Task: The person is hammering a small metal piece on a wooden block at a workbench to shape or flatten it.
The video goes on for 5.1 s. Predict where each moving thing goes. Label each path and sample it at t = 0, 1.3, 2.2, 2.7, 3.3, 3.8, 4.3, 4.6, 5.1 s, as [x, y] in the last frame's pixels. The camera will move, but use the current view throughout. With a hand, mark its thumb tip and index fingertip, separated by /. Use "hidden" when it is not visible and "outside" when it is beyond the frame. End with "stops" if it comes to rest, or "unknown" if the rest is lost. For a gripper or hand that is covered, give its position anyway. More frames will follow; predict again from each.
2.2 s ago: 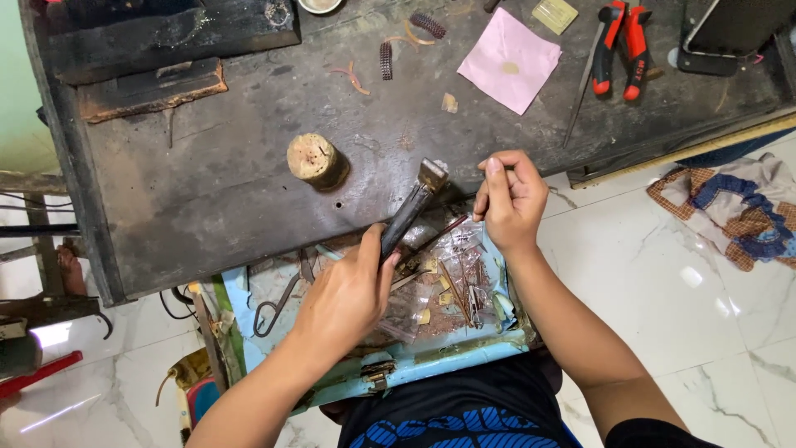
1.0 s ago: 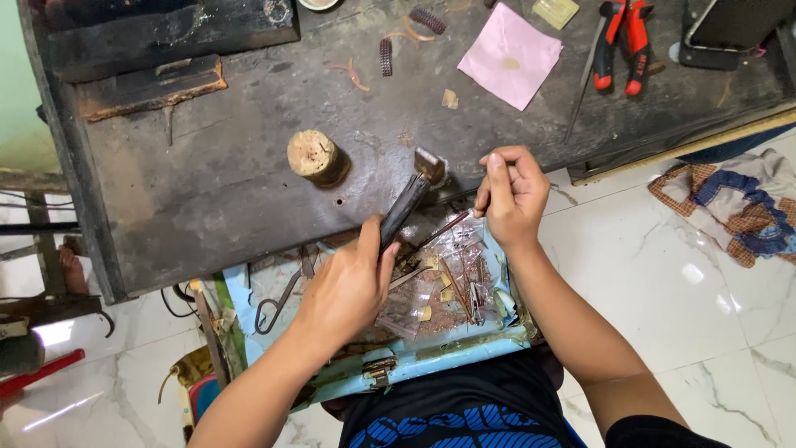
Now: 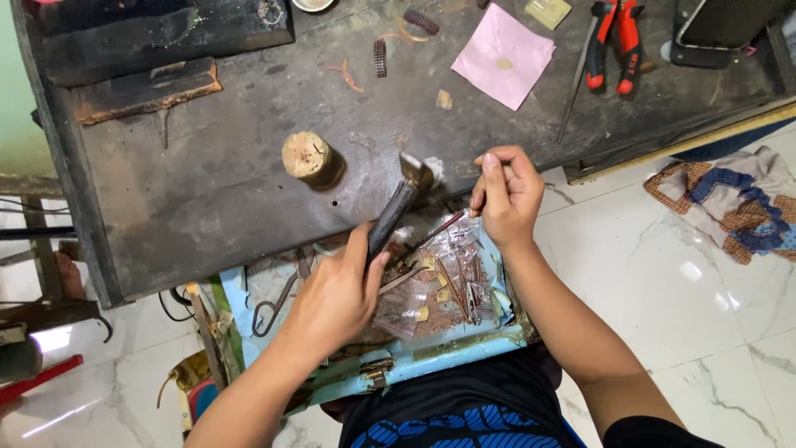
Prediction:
hammer with black handle: [396, 208] [405, 207] [408, 193] [410, 199] [403, 205] [404, 199] [402, 183] [404, 184] [407, 189]
left hand: [386, 260]/[375, 235] [397, 260]/[384, 234] [397, 247]/[382, 222] [398, 251]/[384, 227] [393, 259]/[380, 232] [394, 250]/[381, 227] [391, 237]/[379, 213] stops

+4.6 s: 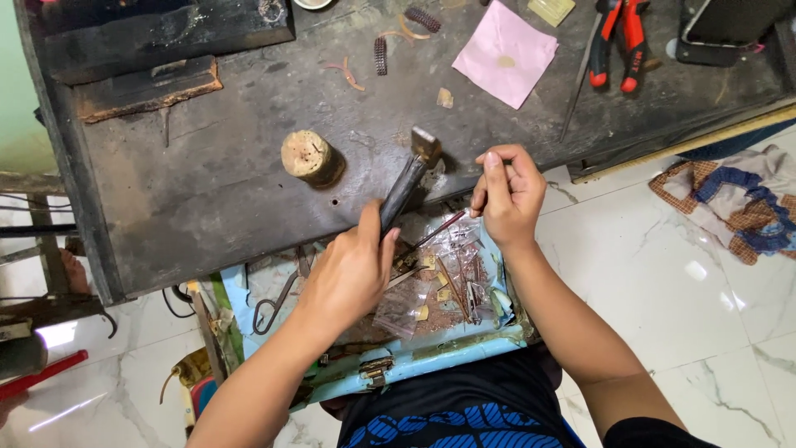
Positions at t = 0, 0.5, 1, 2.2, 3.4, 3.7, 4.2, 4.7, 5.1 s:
hammer with black handle: [404, 183] [408, 188] [410, 174] [416, 184] [401, 190] [402, 196] [392, 196] [395, 197] [402, 197]
left hand: [394, 235]/[383, 213] [393, 241]/[383, 217] [394, 231]/[385, 204] [404, 240]/[389, 216] [390, 241]/[377, 218] [394, 245]/[381, 222] [385, 247]/[373, 222] [383, 248]/[373, 223] [393, 252]/[382, 226]

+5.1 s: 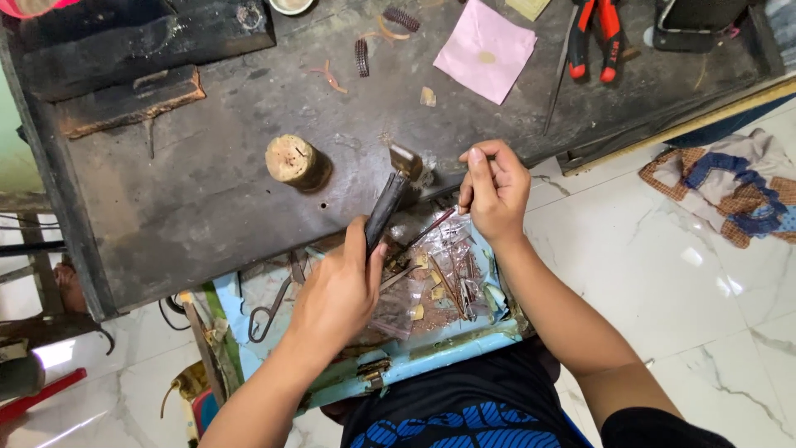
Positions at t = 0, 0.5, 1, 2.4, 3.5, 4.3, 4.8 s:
hammer with black handle: [388, 199] [392, 195] [398, 196] [396, 204] [385, 211] [397, 205] [392, 176]
left hand: [382, 254]/[370, 229] [387, 253]/[375, 230] [391, 253]/[379, 230] [387, 254]/[375, 230] [379, 261]/[366, 236] [388, 259]/[375, 234] [383, 234]/[371, 209]

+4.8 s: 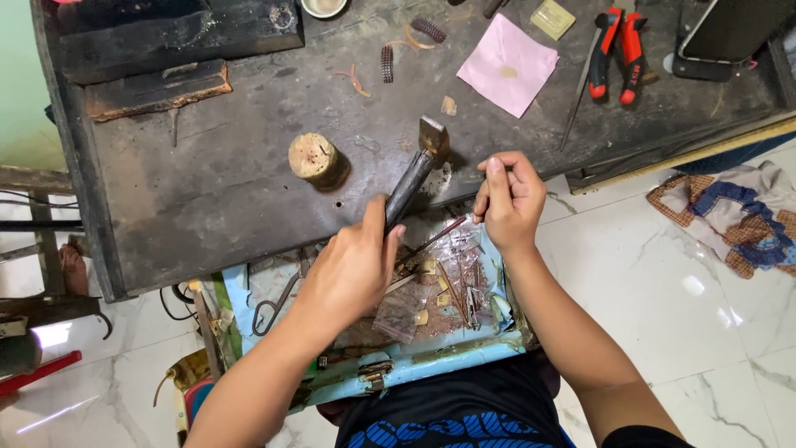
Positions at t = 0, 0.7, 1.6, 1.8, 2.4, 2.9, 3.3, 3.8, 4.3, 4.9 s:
hammer with black handle: [412, 178] [417, 189] [423, 193] [424, 185] [425, 202] [420, 203] [418, 206] [417, 206] [405, 197] [412, 197]
left hand: [399, 234]/[388, 210] [404, 241]/[390, 219] [407, 244]/[394, 222] [411, 245]/[395, 221] [411, 253]/[395, 226] [404, 257]/[391, 231] [405, 255]/[391, 231] [402, 260]/[392, 231] [395, 246]/[382, 221] [403, 250]/[390, 225]

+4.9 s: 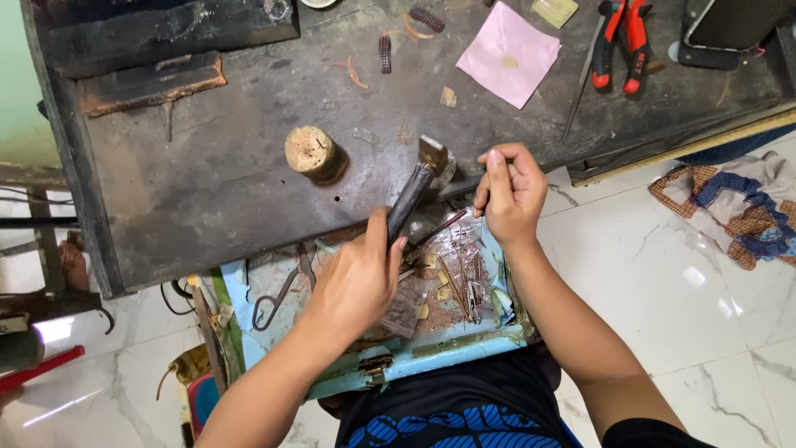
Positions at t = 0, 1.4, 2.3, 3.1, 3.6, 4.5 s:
hammer with black handle: [412, 190] [409, 202] [411, 192] [396, 197] [401, 196] [413, 183]
left hand: [403, 245]/[390, 219] [398, 254]/[386, 224] [399, 246]/[387, 216] [385, 252]/[372, 222] [393, 247]/[380, 218] [402, 239]/[389, 212]

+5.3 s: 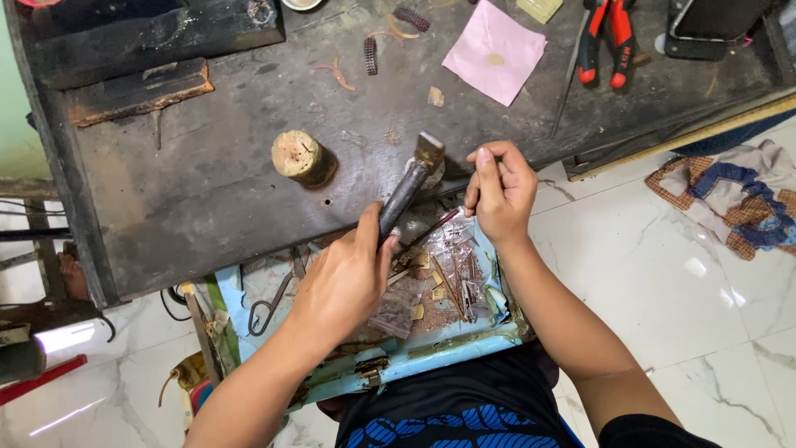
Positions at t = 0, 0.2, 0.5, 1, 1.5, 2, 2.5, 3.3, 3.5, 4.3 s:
hammer with black handle: [405, 187] [406, 192] [402, 191] [392, 192] [396, 188] [400, 190] [391, 189] [400, 192] [396, 188] [391, 201]

